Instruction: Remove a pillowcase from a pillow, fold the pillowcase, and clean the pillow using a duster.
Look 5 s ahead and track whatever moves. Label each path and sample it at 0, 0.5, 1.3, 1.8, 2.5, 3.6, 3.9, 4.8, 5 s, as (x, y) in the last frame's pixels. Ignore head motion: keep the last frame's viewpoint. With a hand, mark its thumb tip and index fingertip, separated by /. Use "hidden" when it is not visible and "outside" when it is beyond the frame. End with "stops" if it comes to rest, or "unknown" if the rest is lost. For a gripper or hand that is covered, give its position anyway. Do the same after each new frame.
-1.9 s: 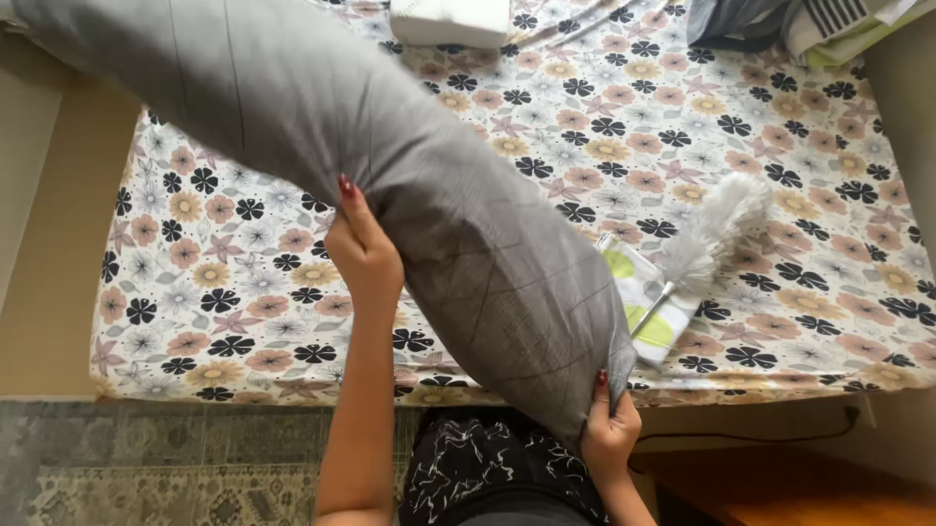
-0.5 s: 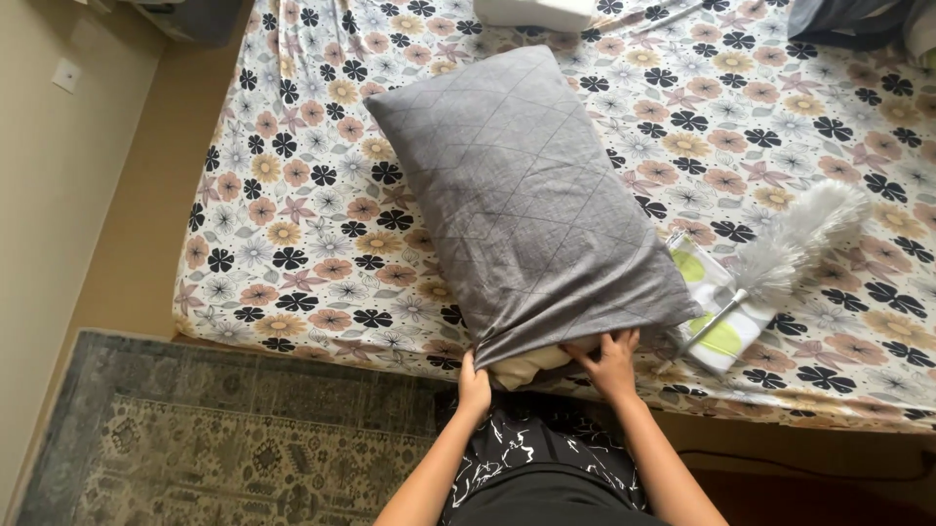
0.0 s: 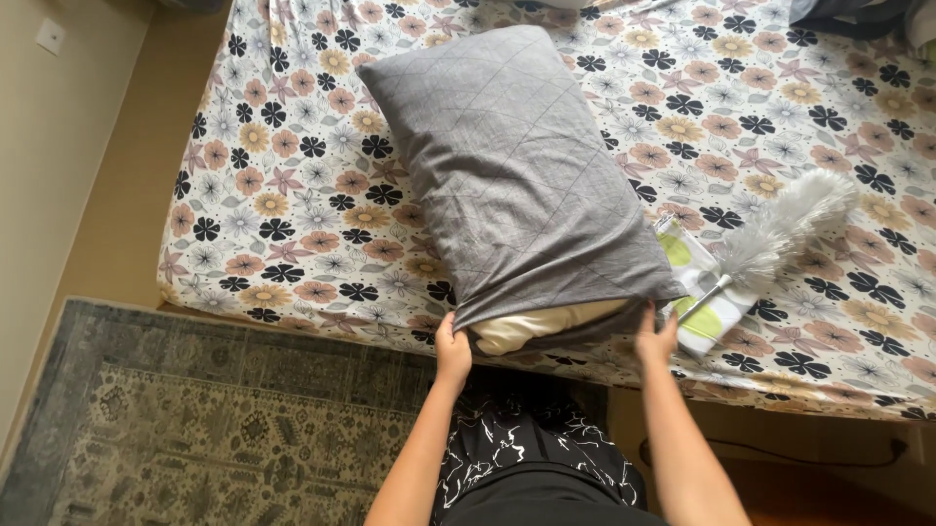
gray pillowcase: (512, 183) (503, 187) (516, 191) (521, 196) (484, 178) (474, 188) (475, 197) (487, 221) (489, 205)
white pillow: (534, 324) (525, 336) (533, 348) (547, 350) (451, 287) (499, 305) (520, 326) (506, 389) (506, 364)
left hand: (461, 322)/(468, 309) (458, 357)/(468, 358) (459, 340)/(467, 337) (470, 357)/(480, 363) (364, 311)/(271, 310) (485, 314)/(499, 300) (475, 341)/(484, 326) (479, 374)/(492, 340) (468, 316)/(472, 309)
right hand: (643, 300)/(673, 299) (605, 319)/(641, 308) (634, 314)/(673, 300) (651, 328)/(658, 306) (577, 316)/(576, 277) (590, 278)/(595, 273) (573, 267)/(578, 258) (549, 384)/(556, 338) (551, 340)/(557, 332)

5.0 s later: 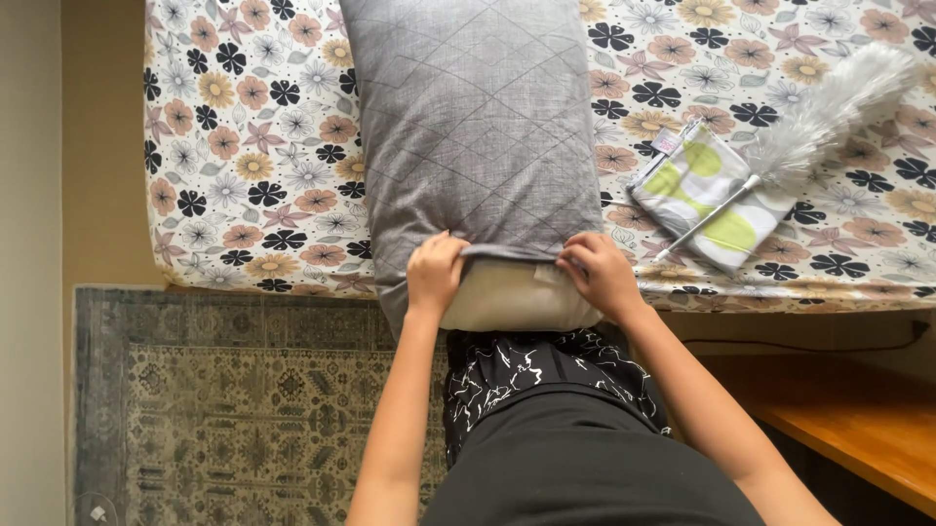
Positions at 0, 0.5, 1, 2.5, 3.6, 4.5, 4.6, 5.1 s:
gray pillowcase: (475, 124) (481, 140) (488, 144) (472, 139) (528, 155) (510, 135) (511, 136) (520, 148)
white pillow: (512, 297) (539, 286) (509, 290) (508, 324) (524, 336) (538, 340) (520, 340) (525, 339)
left hand: (466, 252)/(469, 244) (469, 287)/(427, 245) (412, 270)/(415, 249) (422, 256)/(393, 244) (618, 334)/(612, 332) (638, 384)/(630, 368) (605, 360)/(601, 336) (408, 319)/(408, 334)
right hand: (557, 267)/(563, 258) (581, 201)/(582, 205) (556, 245)/(563, 238) (601, 290)/(613, 263) (626, 283)/(636, 274) (604, 199)/(599, 186) (594, 223)/(590, 203) (507, 272)/(507, 256)

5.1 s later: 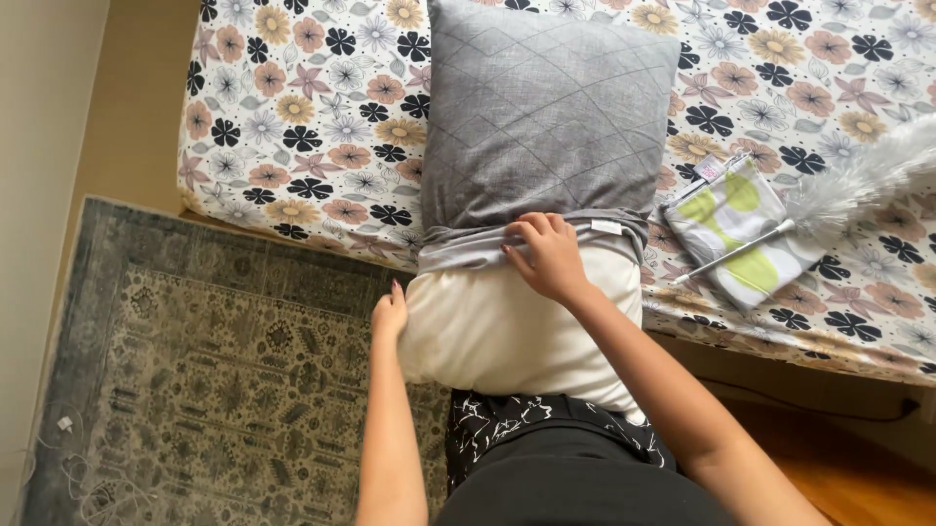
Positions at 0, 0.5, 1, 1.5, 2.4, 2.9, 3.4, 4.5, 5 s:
gray pillowcase: (548, 131) (545, 141) (724, 96) (745, 85) (527, 93) (527, 93) (533, 92) (523, 179) (511, 162)
white pillow: (512, 329) (522, 329) (580, 352) (582, 305) (419, 248) (419, 233) (408, 267) (403, 332) (400, 306)
left hand: (401, 282)/(398, 299) (452, 298)/(453, 303) (604, 363)/(569, 346) (590, 384)/(553, 371) (445, 301)/(384, 278) (491, 317)/(483, 314) (485, 333)/(466, 344) (402, 385)/(398, 402) (338, 210)/(324, 212)
right hand: (508, 250)/(512, 234) (564, 234)/(565, 224) (576, 235)/(606, 219) (767, 26)/(772, 50) (553, 285)/(554, 263) (559, 281)/(552, 273) (556, 207)/(570, 191) (616, 170)/(623, 160) (571, 181)/(583, 184)

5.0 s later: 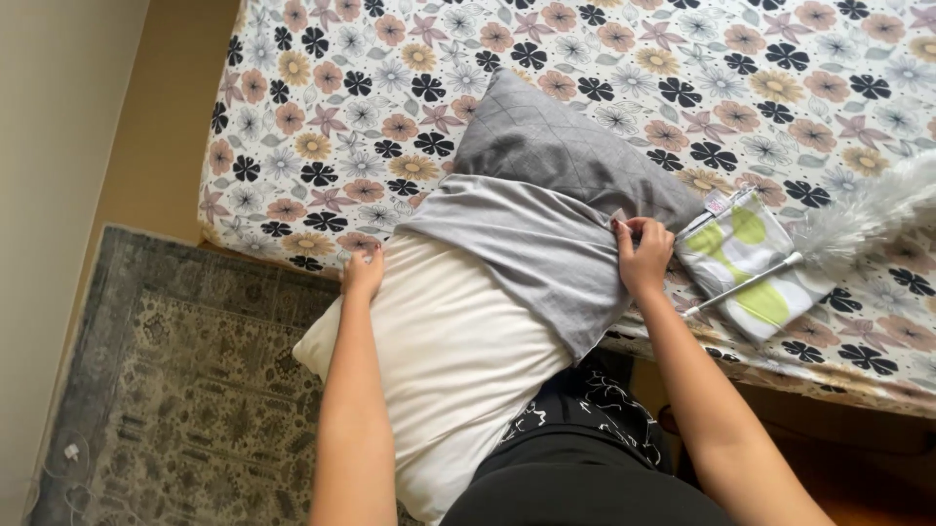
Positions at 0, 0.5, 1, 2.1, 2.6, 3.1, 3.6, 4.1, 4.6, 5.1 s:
gray pillowcase: (556, 205) (552, 212) (670, 206) (681, 227) (591, 164) (596, 156) (607, 158) (623, 175) (680, 252) (646, 280)
white pillow: (439, 343) (441, 341) (427, 339) (465, 333) (423, 213) (425, 212) (436, 210) (444, 221) (434, 277) (447, 304)
left hand: (380, 248)/(364, 250) (372, 249)/(375, 254) (504, 312)/(483, 323) (471, 348)/(445, 356) (426, 253)/(402, 221) (488, 330)/(434, 259) (426, 284)/(438, 254) (378, 261)/(403, 245) (328, 329)/(348, 308) (444, 300)/(427, 305)
right hand: (619, 224)/(630, 227) (663, 207)/(659, 200) (582, 174)/(605, 158) (811, 143)/(820, 159) (685, 235)/(686, 234) (624, 233)/(653, 229) (640, 223)/(646, 233) (766, 202)/(768, 211) (908, 217)/(915, 229) (629, 284)/(665, 253)

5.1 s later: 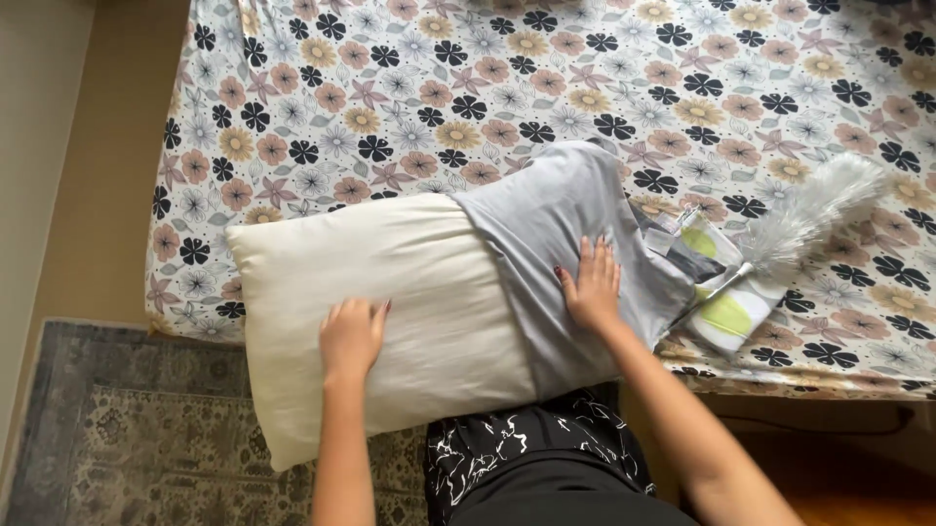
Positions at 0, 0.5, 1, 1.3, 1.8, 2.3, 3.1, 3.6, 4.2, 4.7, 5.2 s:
gray pillowcase: (578, 263) (565, 257) (547, 257) (539, 249) (615, 205) (729, 127) (586, 219) (571, 224) (551, 243) (645, 221) (690, 250)
white pillow: (395, 314) (382, 318) (371, 324) (349, 336) (392, 321) (354, 268) (367, 259) stops
left hand: (390, 309)/(375, 318) (428, 204)/(416, 192) (426, 248)/(416, 258) (406, 287)/(394, 298) (301, 291)/(302, 301) (279, 207)/(282, 203) (524, 298)/(499, 265) (485, 252)/(485, 254) (475, 291)/(465, 222) (455, 246)/(462, 231) (592, 275)/(571, 249)
right hand: (563, 269)/(589, 236) (556, 281)/(576, 249) (569, 182)/(572, 170) (537, 141)/(555, 138) (888, 1)/(877, 6) outside (524, 332)/(515, 318) (615, 276)/(622, 261) (629, 263)/(635, 265) (830, 175)/(814, 174) (825, 222)/(792, 218)

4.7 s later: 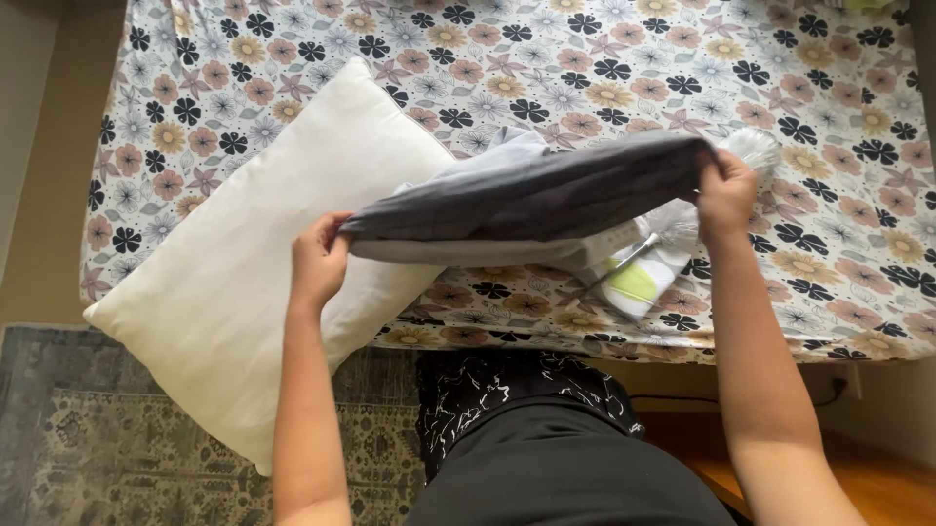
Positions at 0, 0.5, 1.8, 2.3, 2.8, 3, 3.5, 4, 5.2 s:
gray pillowcase: (526, 202) (570, 227) (624, 266) (561, 273) (649, 44) (552, 245) (598, 149) (563, 211) (547, 237)
left hand: (348, 231)/(355, 217) (490, 256)/(469, 232) (397, 265)/(405, 254) (401, 239)/(407, 234) (418, 167)/(420, 143) (409, 341)/(412, 335) (413, 98)/(422, 103) (447, 259)/(449, 254) (416, 305)/(410, 304)
right hand: (697, 151)/(686, 151) (681, 193)/(654, 191) (848, 249)/(854, 238) (712, 284)/(718, 281) (784, 202)/(804, 155) (641, 371)/(633, 366) (820, 144)/(818, 115) (655, 312)/(631, 300) (666, 333)/(627, 323)

